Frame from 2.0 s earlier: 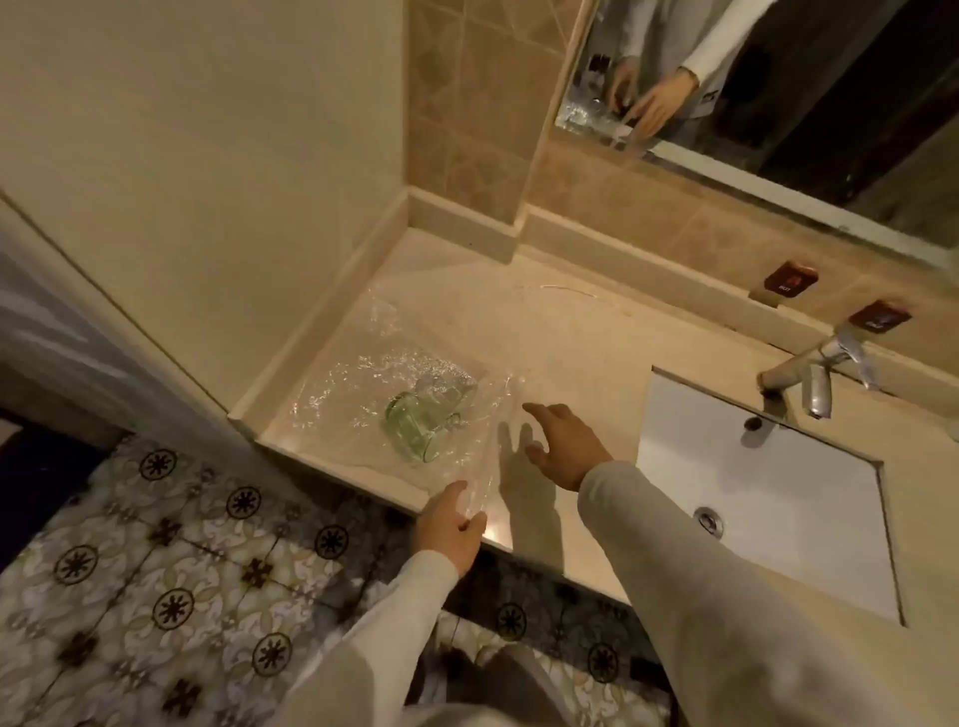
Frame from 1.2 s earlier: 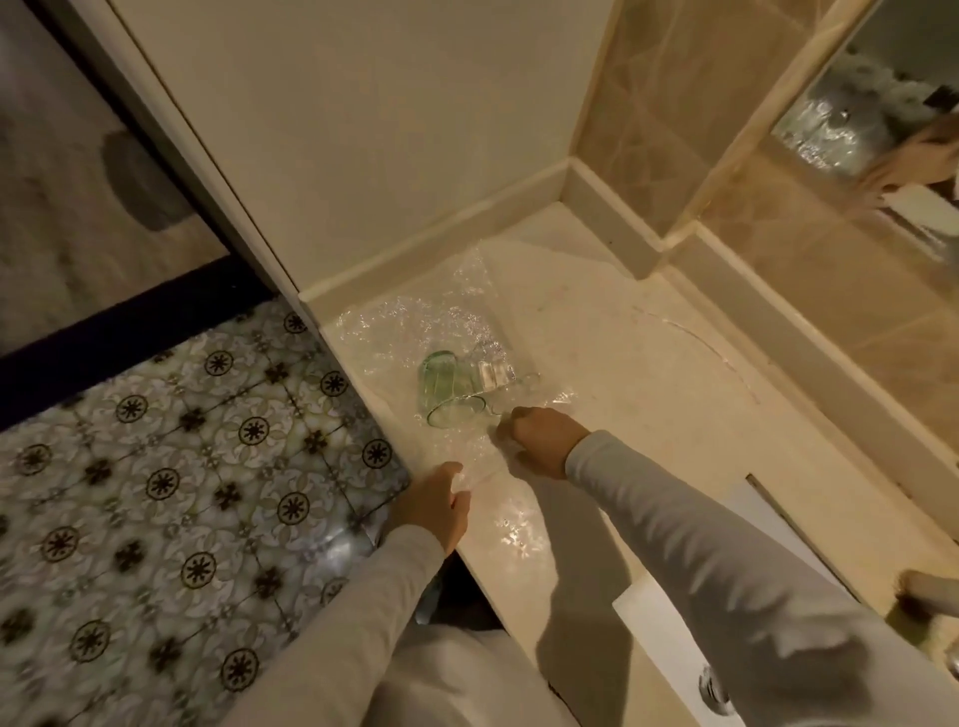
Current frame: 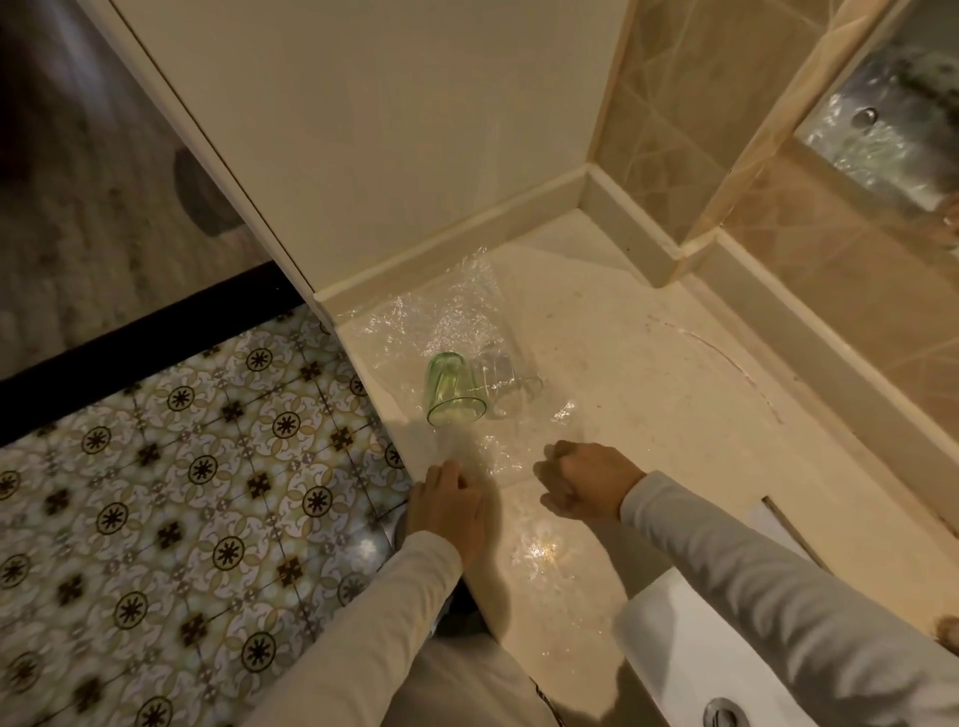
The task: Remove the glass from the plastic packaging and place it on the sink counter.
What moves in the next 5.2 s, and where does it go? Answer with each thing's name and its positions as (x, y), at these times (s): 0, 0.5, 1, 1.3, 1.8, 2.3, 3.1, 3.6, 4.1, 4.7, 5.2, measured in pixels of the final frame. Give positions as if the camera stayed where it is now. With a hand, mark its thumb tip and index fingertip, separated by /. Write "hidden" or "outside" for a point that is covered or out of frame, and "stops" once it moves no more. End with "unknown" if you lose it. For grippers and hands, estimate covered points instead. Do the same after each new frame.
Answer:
green drinking glass: (453, 390) (453, 390) (453, 390) (453, 390) (456, 394) (455, 408) (463, 426) (475, 452) (487, 464) (504, 468) (632, 475)
left hand: (479, 496)/(473, 490) (464, 513)/(465, 494) (469, 549)/(473, 516) (464, 407)/(464, 403) (453, 358)/(450, 353) (451, 358)/(439, 379) (438, 394)/(453, 393) (446, 413)/(465, 411) (456, 449)/(474, 439) (468, 452)/(483, 445) (512, 459)/(524, 461)
right hand: (555, 497)/(572, 488) (566, 476)/(561, 455) (569, 477)/(575, 462) (576, 455)/(573, 450) (527, 461)/(513, 472) (521, 448)/(493, 461) (530, 455)/(507, 468) (538, 484)/(507, 485) (504, 485)/(502, 481) (497, 489)/(502, 484) (632, 507)/(637, 498)

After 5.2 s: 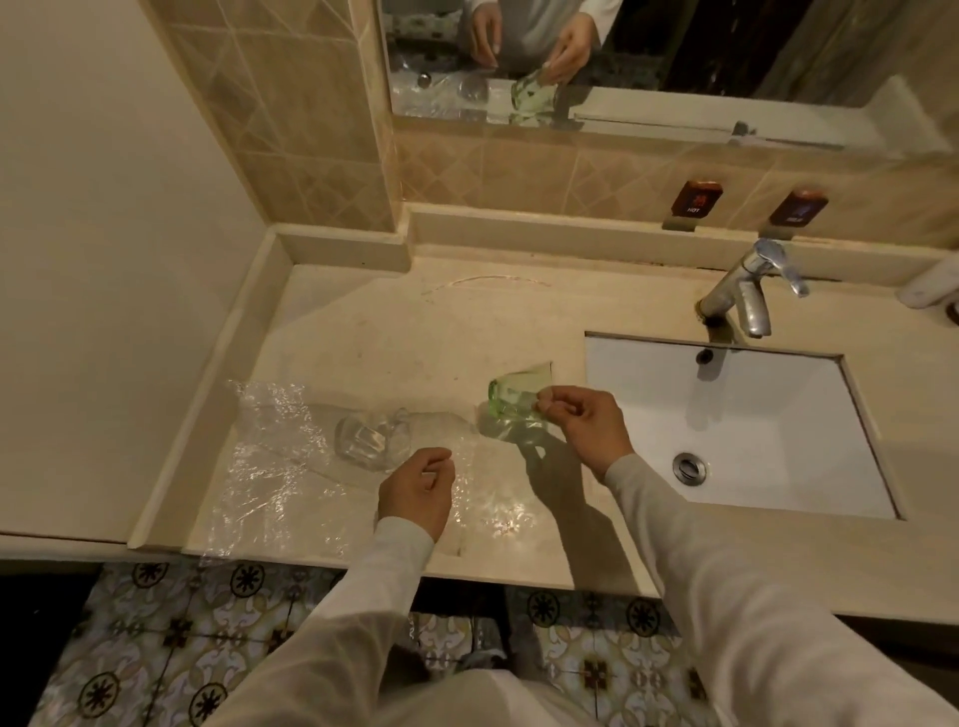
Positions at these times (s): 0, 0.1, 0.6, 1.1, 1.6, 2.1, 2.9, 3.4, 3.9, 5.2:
green drinking glass: (520, 394) (532, 369) (567, 315) (563, 299) stops
clear drinking glass: (370, 439) (370, 439) (370, 439) (370, 439) (370, 439) (372, 445) (396, 448) (416, 460) (452, 458) (534, 420)
clear plastic bag: (333, 472) (337, 470) (335, 463) (335, 463) (335, 463) (327, 467) (345, 476) (360, 475) stops
left hand: (449, 466)/(457, 458) (460, 458)/(469, 448) (488, 394)/(503, 386) (490, 385)/(503, 382) (465, 380)/(476, 376) (347, 422)/(338, 420) (360, 444)/(367, 456) (383, 442)/(388, 433) (410, 440)/(422, 443) (466, 428)/(461, 418)
right hand: (541, 409)/(538, 401) (549, 381)/(546, 373) (573, 334)/(563, 328) (570, 314)/(565, 308) (529, 333)/(532, 306) (463, 426)/(454, 452) (478, 464)/(464, 457) (485, 455)/(469, 454) (500, 432)/(480, 462) (544, 430)/(561, 372)

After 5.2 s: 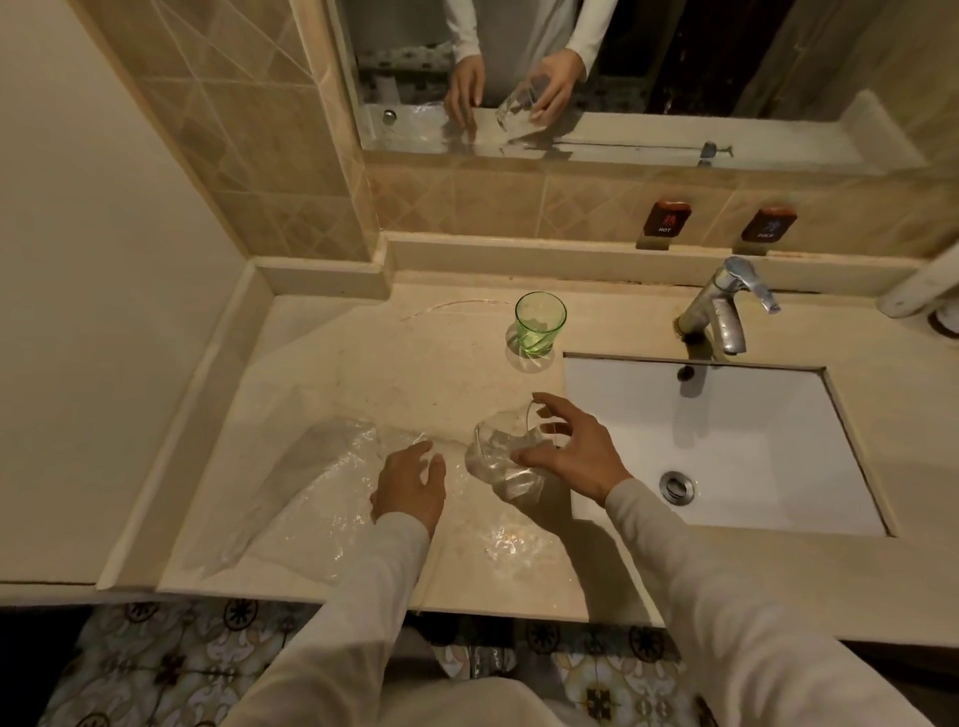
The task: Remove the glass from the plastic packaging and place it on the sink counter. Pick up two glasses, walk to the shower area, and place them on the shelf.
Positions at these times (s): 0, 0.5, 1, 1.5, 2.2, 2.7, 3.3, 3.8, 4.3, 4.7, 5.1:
green drinking glass: (536, 325) (536, 325) (536, 325) (536, 325) (536, 325) (536, 325) (539, 321) (551, 327) (634, 432) outside outside
clear drinking glass: (506, 445) (489, 333) (466, 316) (463, 313) (469, 317) (469, 317) (473, 315) (471, 314) (526, 376) (713, 679) outside
clear plastic bag: (327, 502) (332, 465) (332, 465) (345, 408) (347, 405) (336, 398) (336, 398) (336, 398) (336, 398) (336, 398) hidden
left hand: (437, 456)/(434, 445) (448, 386)/(446, 366) (407, 439)/(411, 406) (342, 369)/(343, 387) (316, 343)/(281, 339) (449, 320)/(412, 283) (501, 334)/(464, 295) (490, 304)/(474, 291) (536, 358)/(543, 360) (753, 679)/(764, 659) outside
right hand: (513, 456)/(531, 396) (473, 356)/(498, 295) (453, 336)/(466, 284) (449, 329)/(465, 280) (480, 324)/(501, 270) (545, 337)/(592, 276) (521, 338)/(566, 292) (535, 319)/(557, 308) (617, 414)/(648, 404) outside unknown

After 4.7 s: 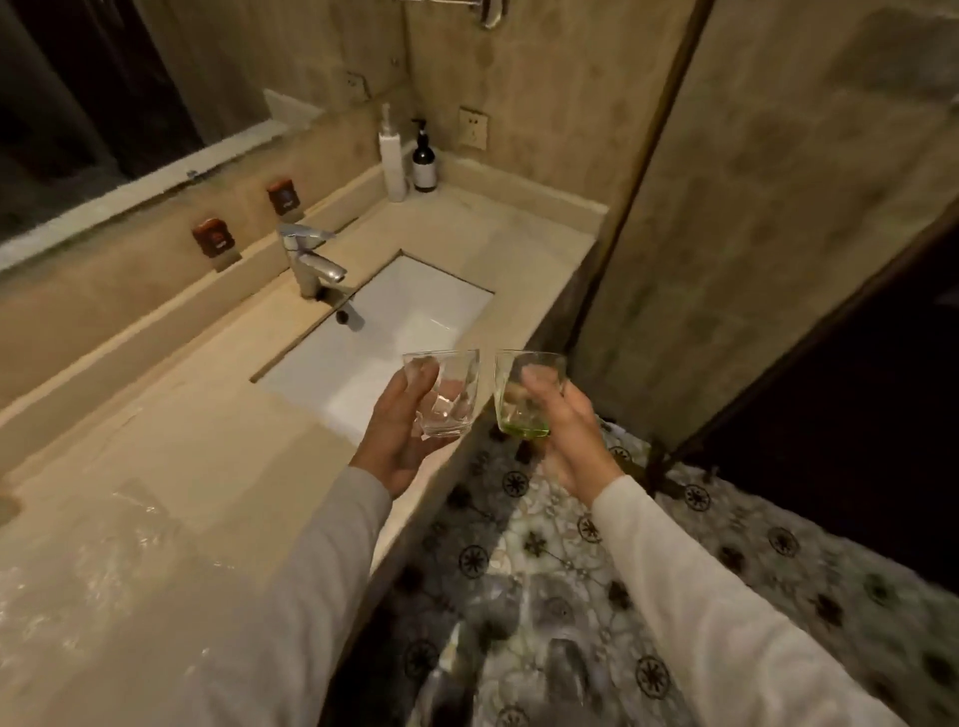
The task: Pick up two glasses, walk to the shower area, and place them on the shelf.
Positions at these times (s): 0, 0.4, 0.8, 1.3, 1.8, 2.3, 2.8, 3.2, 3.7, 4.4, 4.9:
green drinking glass: (529, 394) (906, 502) outside outside outside outside hidden hidden hidden hidden hidden
clear drinking glass: (444, 394) (789, 453) outside outside outside outside outside hidden hidden hidden hidden
left hand: (438, 367)/(449, 364) (808, 423)/(812, 438) outside outside outside outside outside unknown
right hand: (519, 375)/(521, 368) (928, 477)/(869, 468) outside outside outside outside unknown

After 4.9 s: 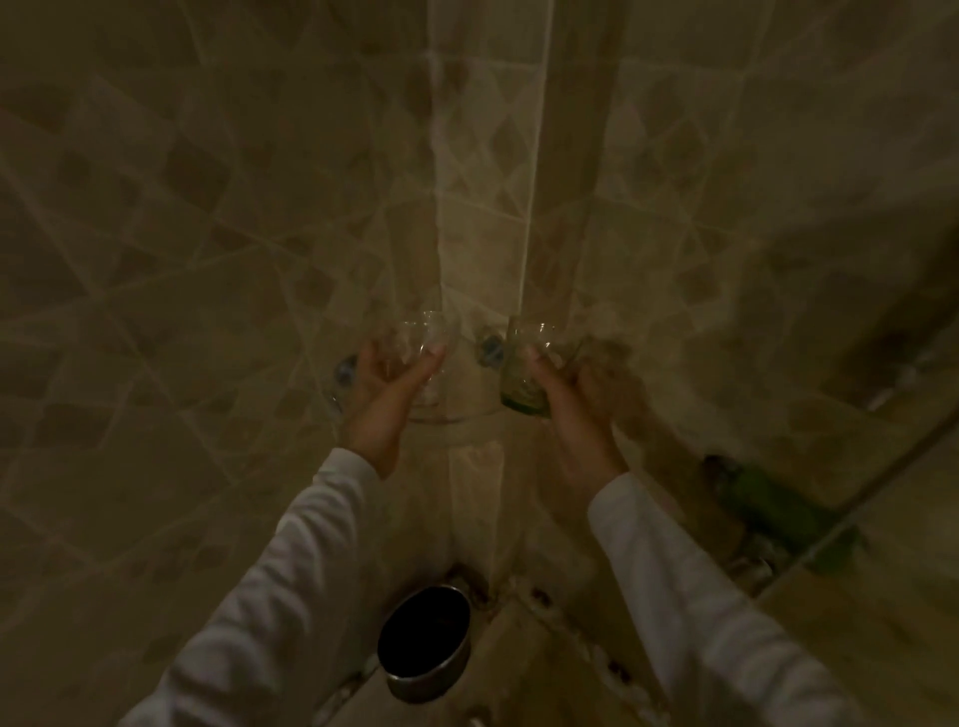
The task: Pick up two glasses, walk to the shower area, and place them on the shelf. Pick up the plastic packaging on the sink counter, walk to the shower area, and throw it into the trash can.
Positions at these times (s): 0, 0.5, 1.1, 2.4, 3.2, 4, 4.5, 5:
green drinking glass: (535, 366) (462, 316) (464, 322) (464, 323) (464, 323) hidden hidden hidden
clear drinking glass: (415, 357) (393, 316) (398, 324) (404, 328) (404, 328) hidden hidden hidden
left hand: (445, 345)/(420, 324) (426, 319)/(381, 300) (436, 327)/(384, 315) (441, 349)/(367, 330) (444, 550)/(358, 514) unknown
right hand: (521, 350)/(527, 346) (420, 321)/(472, 294) (429, 334)/(480, 304) (442, 363)/(480, 340) (465, 532)/(467, 456) outside unknown

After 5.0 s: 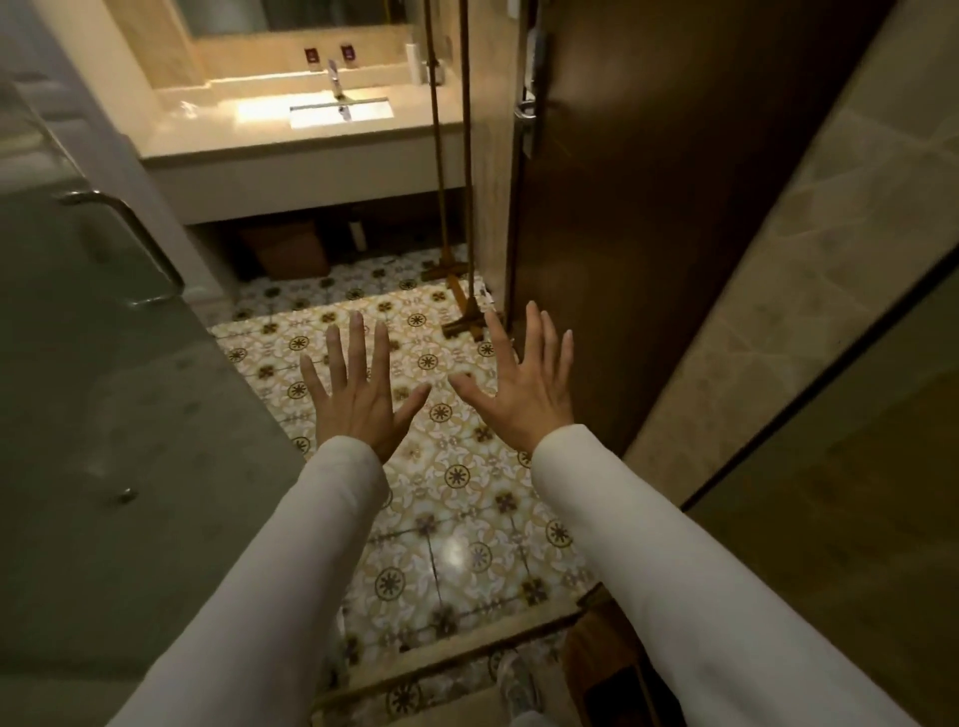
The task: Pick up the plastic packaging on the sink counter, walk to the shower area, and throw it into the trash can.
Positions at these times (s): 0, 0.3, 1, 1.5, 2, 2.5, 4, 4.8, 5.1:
clear plastic bag: (202, 114) (202, 114) (202, 114) (202, 114) (202, 114) (202, 114) (202, 114) (191, 101) (188, 88)
left hand: (426, 383)/(377, 326) (404, 338)/(349, 294) (307, 240)/(264, 209) (285, 197)/(252, 173) (298, 156)/(266, 140) (247, 136)/(217, 123) (167, 86)/(139, 88) (164, 110)/(163, 109) (164, 83)/(167, 93)
right hand: (458, 371)/(493, 308) (437, 316)/(460, 263) (323, 221)/(342, 187) (302, 180)/(319, 152) (312, 142)/(320, 120) (263, 126)/(267, 106) (201, 89)/(210, 81) (214, 87)/(212, 85) (201, 65)/(200, 65)

